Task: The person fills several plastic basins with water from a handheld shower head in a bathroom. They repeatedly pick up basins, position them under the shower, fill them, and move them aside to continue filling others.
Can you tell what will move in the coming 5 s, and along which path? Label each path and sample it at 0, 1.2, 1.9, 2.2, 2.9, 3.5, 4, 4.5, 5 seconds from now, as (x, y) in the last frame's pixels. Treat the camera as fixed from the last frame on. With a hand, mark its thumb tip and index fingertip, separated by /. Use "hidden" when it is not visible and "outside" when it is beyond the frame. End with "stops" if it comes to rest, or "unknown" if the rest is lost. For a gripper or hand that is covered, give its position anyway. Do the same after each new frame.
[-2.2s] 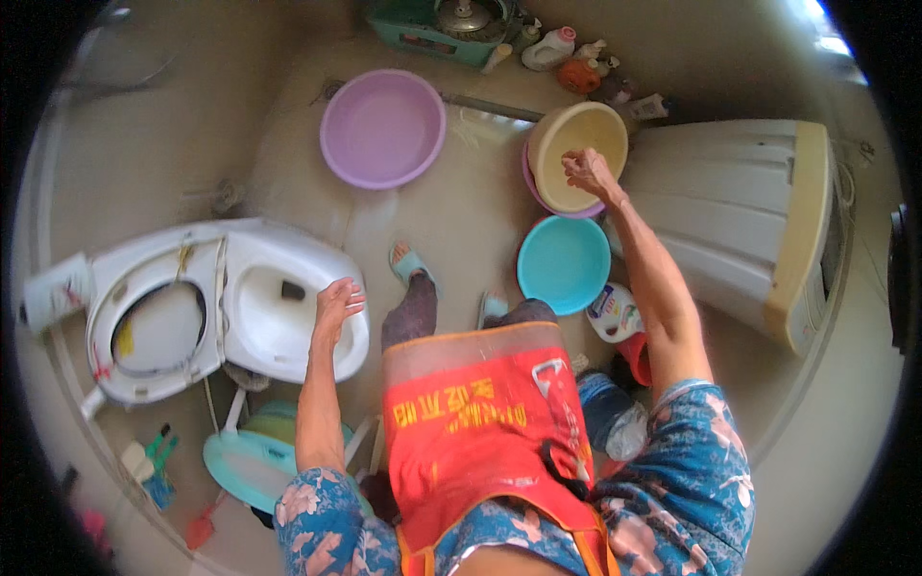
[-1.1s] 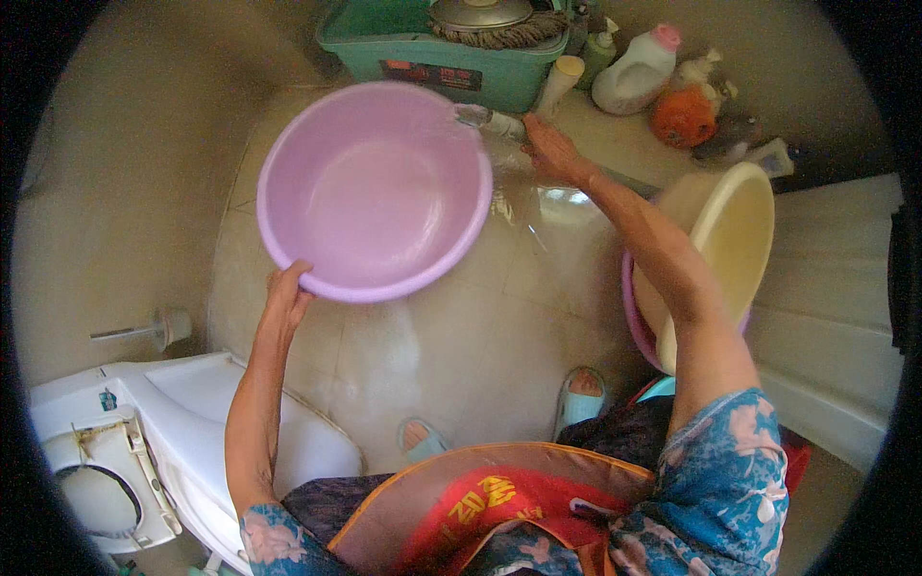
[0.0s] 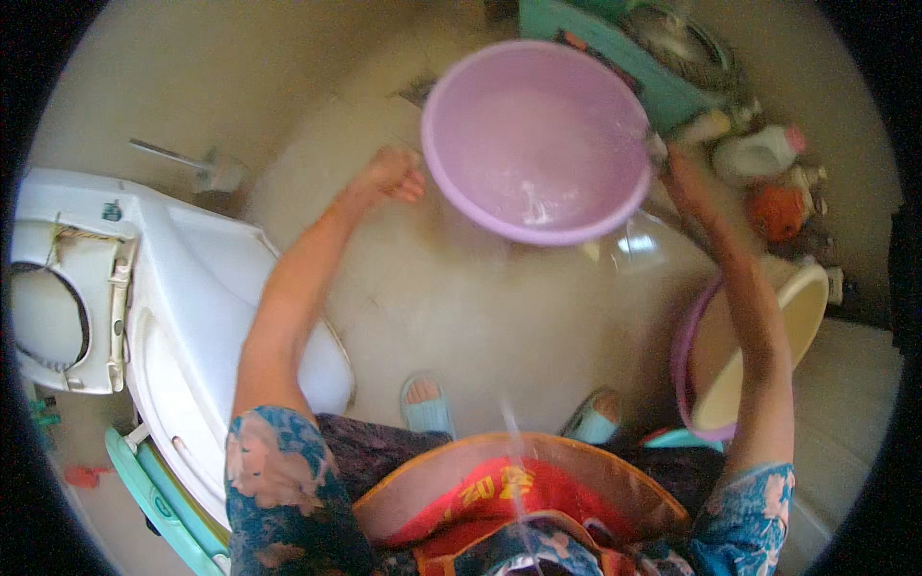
beige plastic basin: (771, 334) (771, 334) (773, 299) (757, 313) (626, 261) (538, 329) (538, 342) stops
grey water hose: (660, 153) (642, 134) (658, 121) (692, 109) (694, 107) (646, 139) (653, 146) (646, 146) (645, 146)
left hand: (419, 157)/(419, 169) (467, 135)/(467, 118) (736, 314)/(743, 275) (744, 288)/(735, 263) (553, 155)/(572, 142) (459, 275)/(478, 262) (459, 168)/(467, 178) (439, 154)/(440, 153) (457, 166)/(456, 161)
right hand: (661, 162)/(661, 138) (640, 158)/(641, 153) (661, 146)/(665, 133) (696, 138)/(699, 116) (692, 132)/(696, 113) (653, 158)/(652, 140) (655, 164)/(658, 147) stops

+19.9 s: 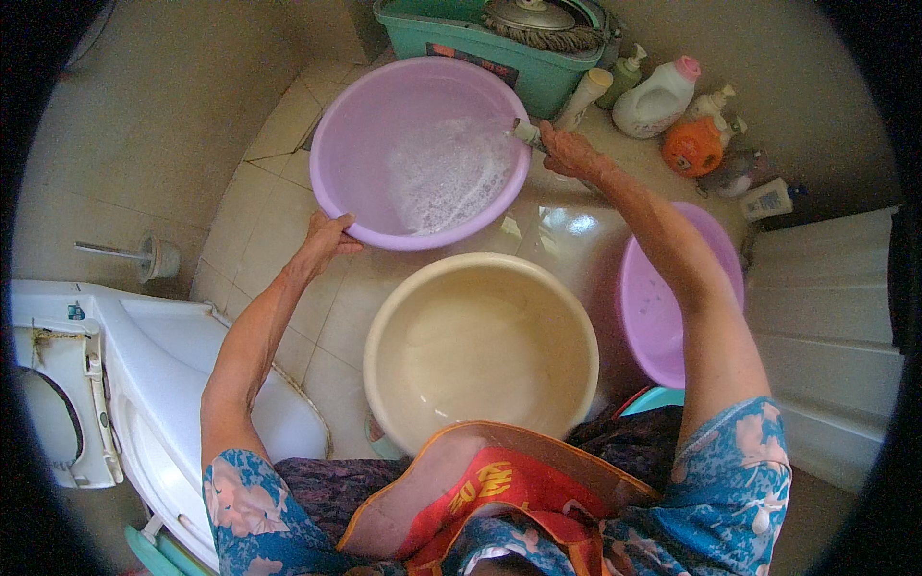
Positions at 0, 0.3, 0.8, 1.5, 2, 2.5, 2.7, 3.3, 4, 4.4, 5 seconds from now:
large lilac plastic basin: (421, 154) (420, 154) (420, 154) (420, 153) (421, 153) (422, 154) (416, 155) (352, 183) (289, 227) (281, 217) (281, 217)
beige plastic basin: (481, 363) (481, 363) (481, 363) (481, 363) (481, 363) (481, 363) (481, 363) (481, 363) (481, 363) (481, 363) (473, 336)
grey water hose: (529, 134) (528, 134) (528, 134) (528, 133) (528, 134) (547, 166) (576, 229) (579, 290) (571, 295) (570, 294) (576, 231)
left hand: (351, 213)/(351, 214) (351, 213)/(351, 214) (351, 214)/(349, 213) (351, 214)/(351, 211) (351, 213)/(348, 210) (354, 215)/(355, 215) (332, 205)/(336, 210) (258, 210)/(258, 220) (206, 260)/(208, 264) (270, 182)/(266, 161) (365, 318)/(372, 308)
right hand: (553, 161)/(546, 136) (552, 161)/(544, 135) (552, 163)/(543, 136) (549, 160)/(546, 133) (553, 160)/(540, 132) (560, 184)/(547, 160) (580, 235)/(564, 217) (591, 287)/(571, 274) (582, 287)/(565, 277) (582, 292)/(566, 281) (585, 243)/(572, 226)

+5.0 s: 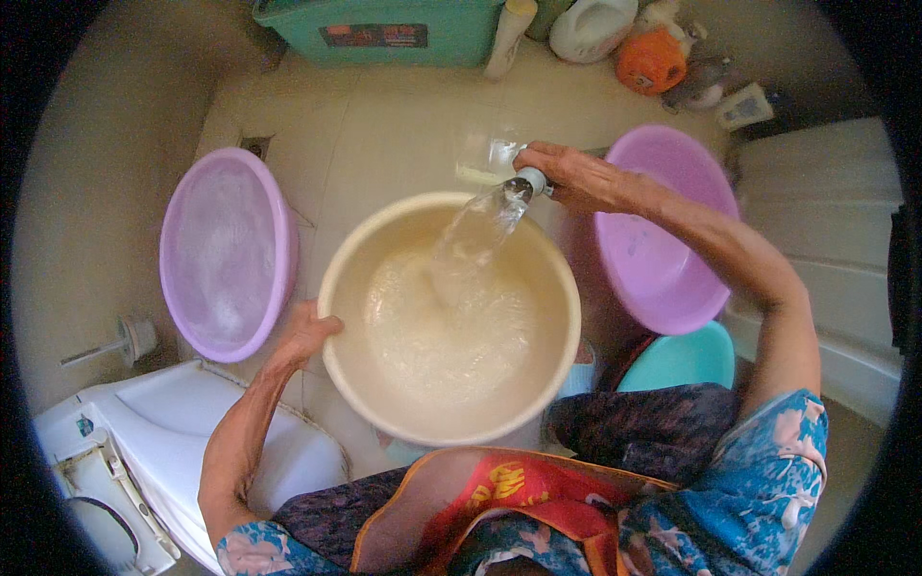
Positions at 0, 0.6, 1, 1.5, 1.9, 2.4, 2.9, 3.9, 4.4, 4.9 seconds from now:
large lilac plastic basin: (228, 253) (228, 253) (228, 253) (228, 253) (225, 257) (219, 272) (218, 274) (219, 274) (211, 277) (211, 277)
beige plastic basin: (449, 318) (398, 171) (390, 148) (383, 145) stops
grey water hose: (530, 180) (520, 95) (506, 97) (515, 92) (510, 88) (499, 93) (499, 89) (507, 90) hidden hidden
left hand: (336, 330)/(343, 316) (322, 244)/(321, 241) (308, 210)/(320, 212) (280, 300)/(294, 307) (269, 312)/(277, 298) (231, 358)/(237, 347) (241, 354)/(246, 346) (241, 364)/(258, 351) (308, 349)/(314, 349) (265, 505)/(281, 490)
right hand: (544, 190)/(524, 175) (525, 120)/(513, 88) (507, 119)/(500, 89) (513, 125)/(503, 94) (511, 122)/(501, 97) (504, 125)/(494, 86) (497, 117)/(488, 79) (520, 123)/(508, 76) (631, 125)/(617, 119) (686, 78)/(668, 76)

